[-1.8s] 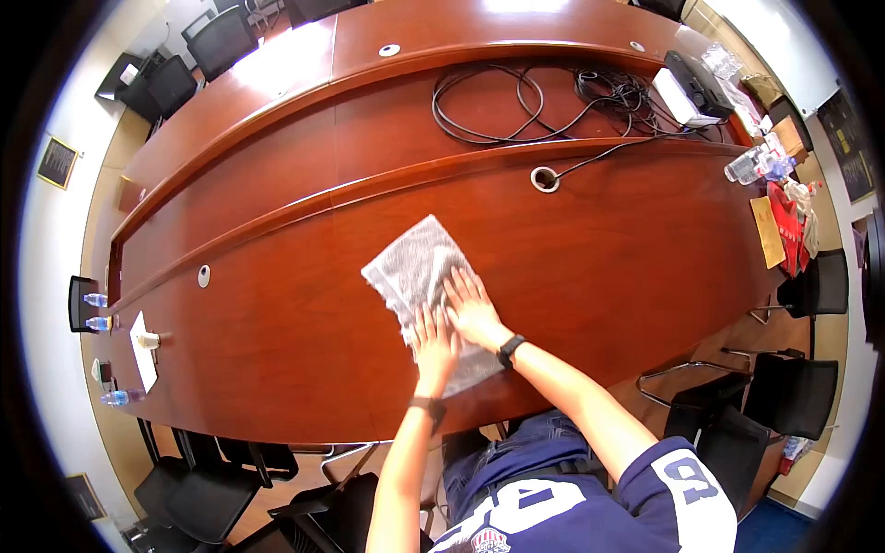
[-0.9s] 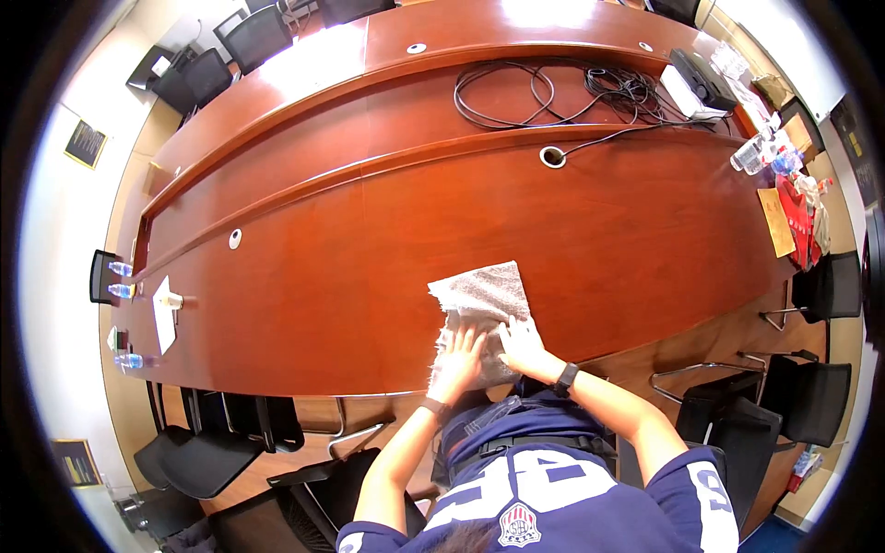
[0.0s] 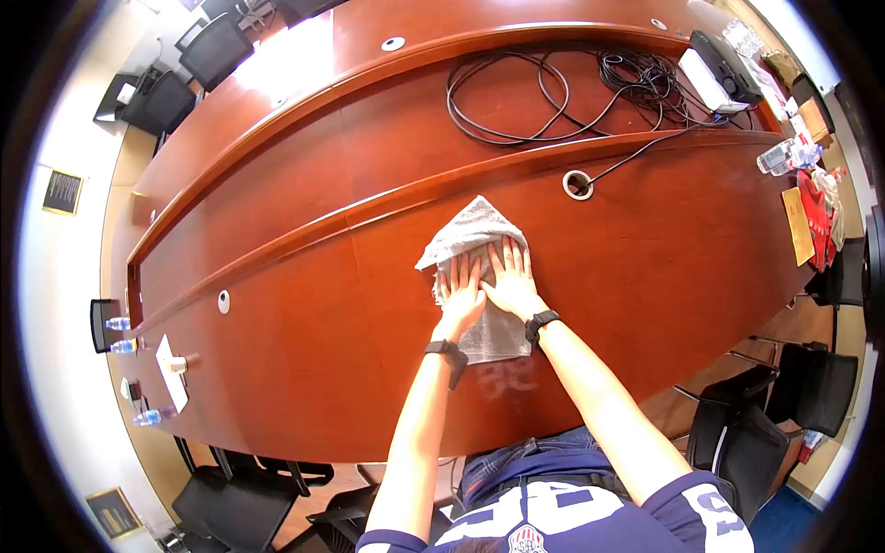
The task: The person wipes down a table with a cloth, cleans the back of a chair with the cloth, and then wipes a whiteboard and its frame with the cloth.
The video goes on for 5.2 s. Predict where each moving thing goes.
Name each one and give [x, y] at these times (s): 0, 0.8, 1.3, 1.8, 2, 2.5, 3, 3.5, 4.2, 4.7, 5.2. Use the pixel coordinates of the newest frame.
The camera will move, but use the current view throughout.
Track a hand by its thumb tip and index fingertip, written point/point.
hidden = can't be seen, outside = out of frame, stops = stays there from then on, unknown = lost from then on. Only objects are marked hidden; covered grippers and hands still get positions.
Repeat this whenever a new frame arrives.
gray cleaning cloth: [478, 270] [453, 202] [509, 266] [524, 293] [531, 298] [525, 303] [523, 303] [518, 281] [542, 258] [579, 170] [570, 112]
left hand: [481, 289]/[475, 259] [454, 211]/[445, 181] [510, 322]/[499, 280] [500, 375]/[520, 325] [520, 387]/[533, 328] [506, 365]/[522, 325] [507, 366]/[518, 322] [533, 348]/[518, 303] [569, 313]/[550, 263] [603, 214]/[579, 167] [587, 136]/[567, 99]
right hand: [480, 285]/[492, 244] [455, 207]/[460, 174] [514, 310]/[524, 269] [509, 359]/[539, 322] [522, 359]/[547, 324] [506, 353]/[531, 333] [509, 343]/[541, 320] [517, 327]/[534, 278] [565, 287]/[567, 253] [590, 191]/[597, 161] [572, 117]/[578, 94]

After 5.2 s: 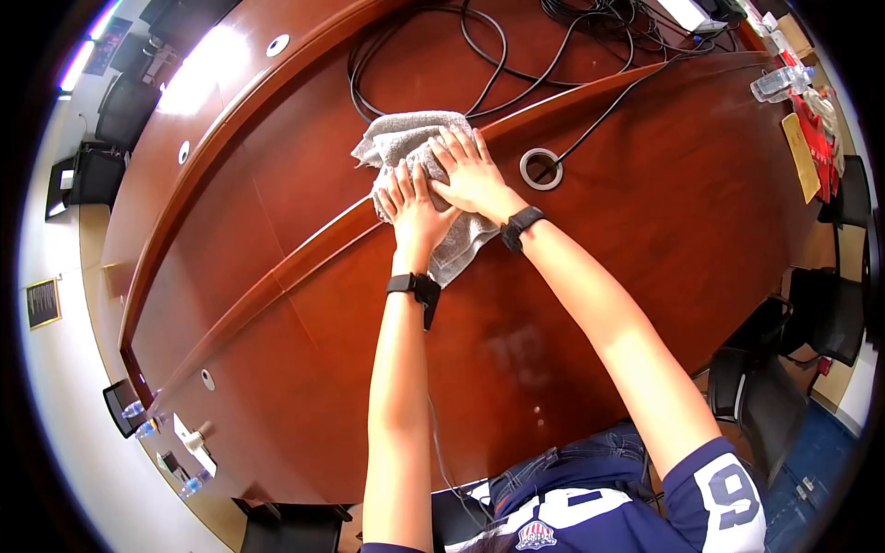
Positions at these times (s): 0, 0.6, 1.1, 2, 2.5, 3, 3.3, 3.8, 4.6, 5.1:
gray cleaning cloth: [426, 180] [477, 325] [352, 462] [488, 424] [709, 323] [644, 298] [501, 304] [435, 217] [288, 370] [388, 460]
left hand: [460, 204]/[415, 162] [510, 375]/[478, 343] [408, 480]/[374, 475] [543, 456]/[509, 429] [686, 366]/[702, 342] [647, 368]/[643, 329] [559, 368]/[523, 335] [478, 263]/[437, 230] [342, 397]/[310, 386] [466, 464]/[428, 461]
right hand: [432, 185]/[434, 139] [493, 359]/[501, 320] [383, 481]/[361, 466] [529, 449]/[512, 436] [702, 378]/[719, 341] [645, 339]/[648, 279] [520, 336]/[515, 285] [435, 220]/[436, 178] [303, 381]/[285, 353] [413, 474]/[388, 461]

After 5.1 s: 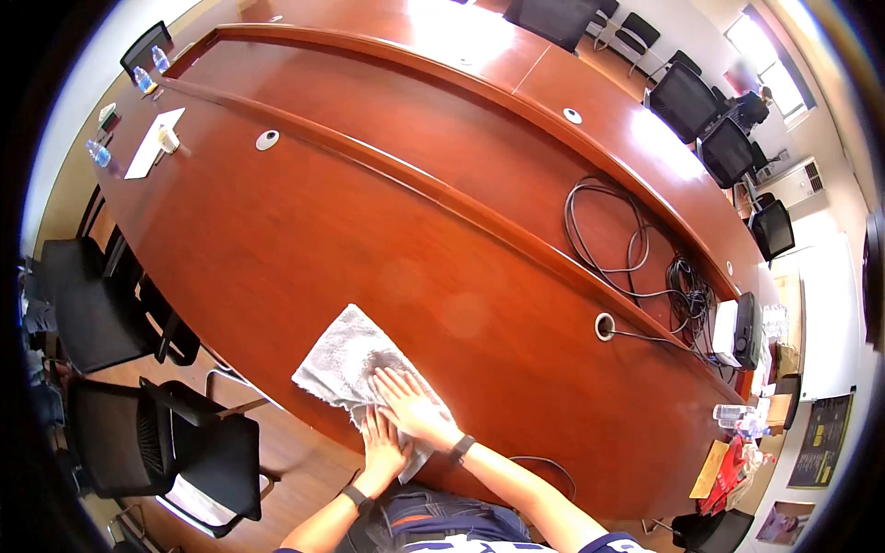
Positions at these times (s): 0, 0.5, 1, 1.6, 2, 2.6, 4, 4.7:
gray cleaning cloth: [362, 376] [475, 411] [508, 446] [466, 433] [343, 378] [408, 405] [665, 498] outside
left hand: [412, 443]/[386, 412] [471, 474]/[478, 444] [472, 490]/[500, 461] [395, 470]/[430, 448] [301, 428]/[314, 388] [376, 458]/[400, 418] [632, 522]/[648, 509] outside
right hand: [383, 408]/[379, 377] [481, 445]/[491, 418] [488, 504]/[515, 467] [417, 476]/[448, 455] [319, 416]/[329, 390] [397, 468]/[419, 432] [657, 522]/[663, 514] outside

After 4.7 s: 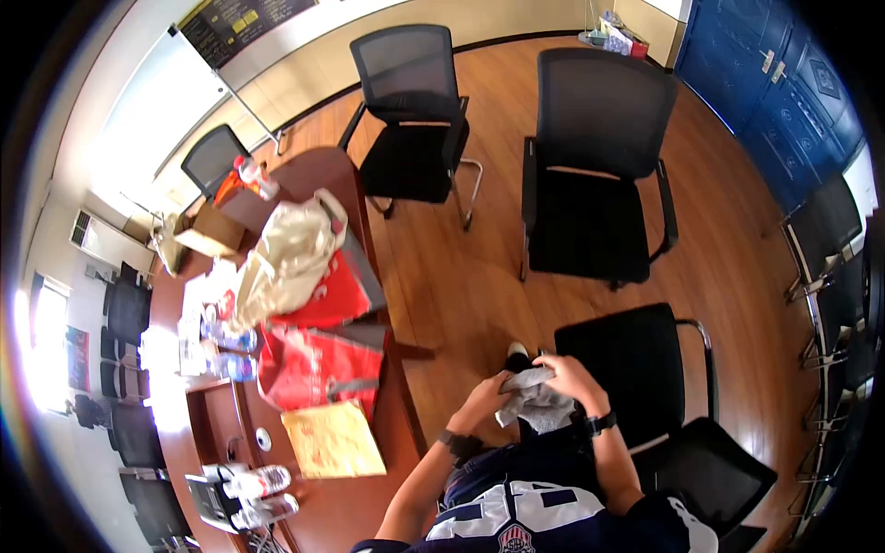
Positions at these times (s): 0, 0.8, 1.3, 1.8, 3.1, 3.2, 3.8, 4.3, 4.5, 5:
gray cleaning cloth: [535, 398] [431, 141] [441, 45] [428, 32] [391, 38] [392, 38] [416, 27] [415, 30] [411, 31] [351, 37]
left hand: [514, 394]/[515, 376] [416, 142]/[427, 135] [438, 65]/[435, 58] [423, 39]/[422, 43] [404, 29]/[381, 34] [404, 29]/[382, 33] [434, 26]/[418, 24] [433, 30]/[421, 31] [424, 27]/[414, 30] [357, 35]/[349, 38]
right hand: [545, 377]/[536, 360] [435, 124]/[433, 118] [442, 32]/[437, 27] [427, 30]/[421, 21] [381, 38]/[368, 33] [380, 39]/[367, 33] [416, 29]/[408, 30] [423, 25]/[418, 27] [422, 26]/[414, 27] [355, 35]/[348, 37]

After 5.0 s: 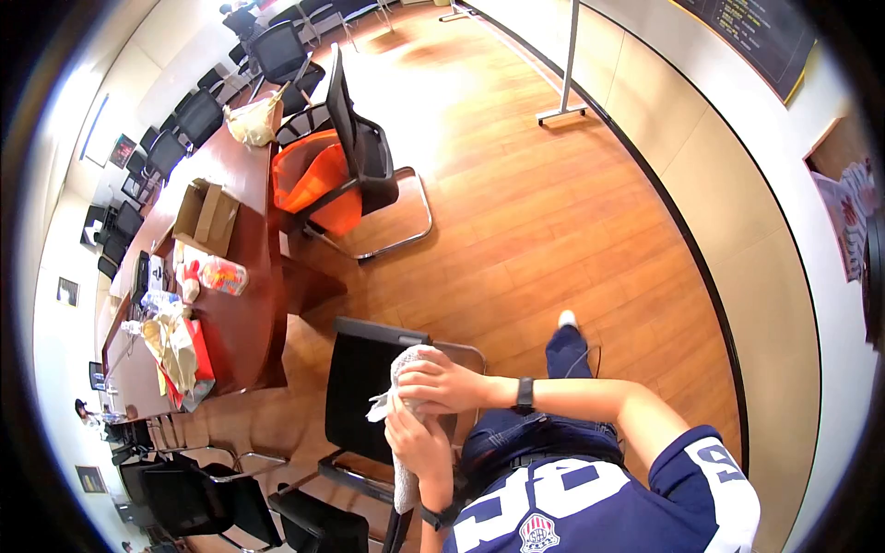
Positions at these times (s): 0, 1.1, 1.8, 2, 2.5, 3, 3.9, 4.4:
gray cleaning cloth: [405, 401] [560, 5] outside outside outside outside outside outside
left hand: [426, 412]/[396, 395] [558, 7]/outside unknown
right hand: [417, 411]/[401, 392] [566, 2]/[566, 3] unknown

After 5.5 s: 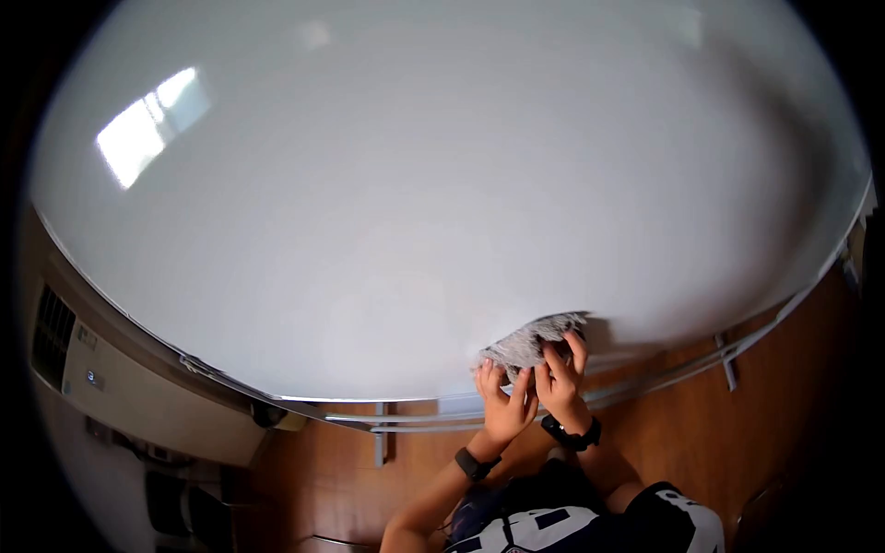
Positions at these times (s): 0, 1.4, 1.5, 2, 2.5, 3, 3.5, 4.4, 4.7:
gray cleaning cloth: [532, 343] [530, 324] [475, 330] [328, 352] [380, 344] [567, 315] [657, 312] [359, 358] [294, 365]
left hand: [532, 389]/[525, 367] [448, 515]/[483, 530] outside outside outside [699, 551]/outside [773, 461]/[793, 491] [169, 518]/[175, 542] [131, 473]/[144, 496]
right hand: [536, 360]/[536, 346] [522, 340]/[575, 296] [459, 346]/[509, 298] [314, 366]/[317, 330] [377, 361]/[361, 329] [564, 337]/[581, 296] [674, 316]/[710, 290] [363, 362]/[372, 335] [296, 365]/[290, 341]

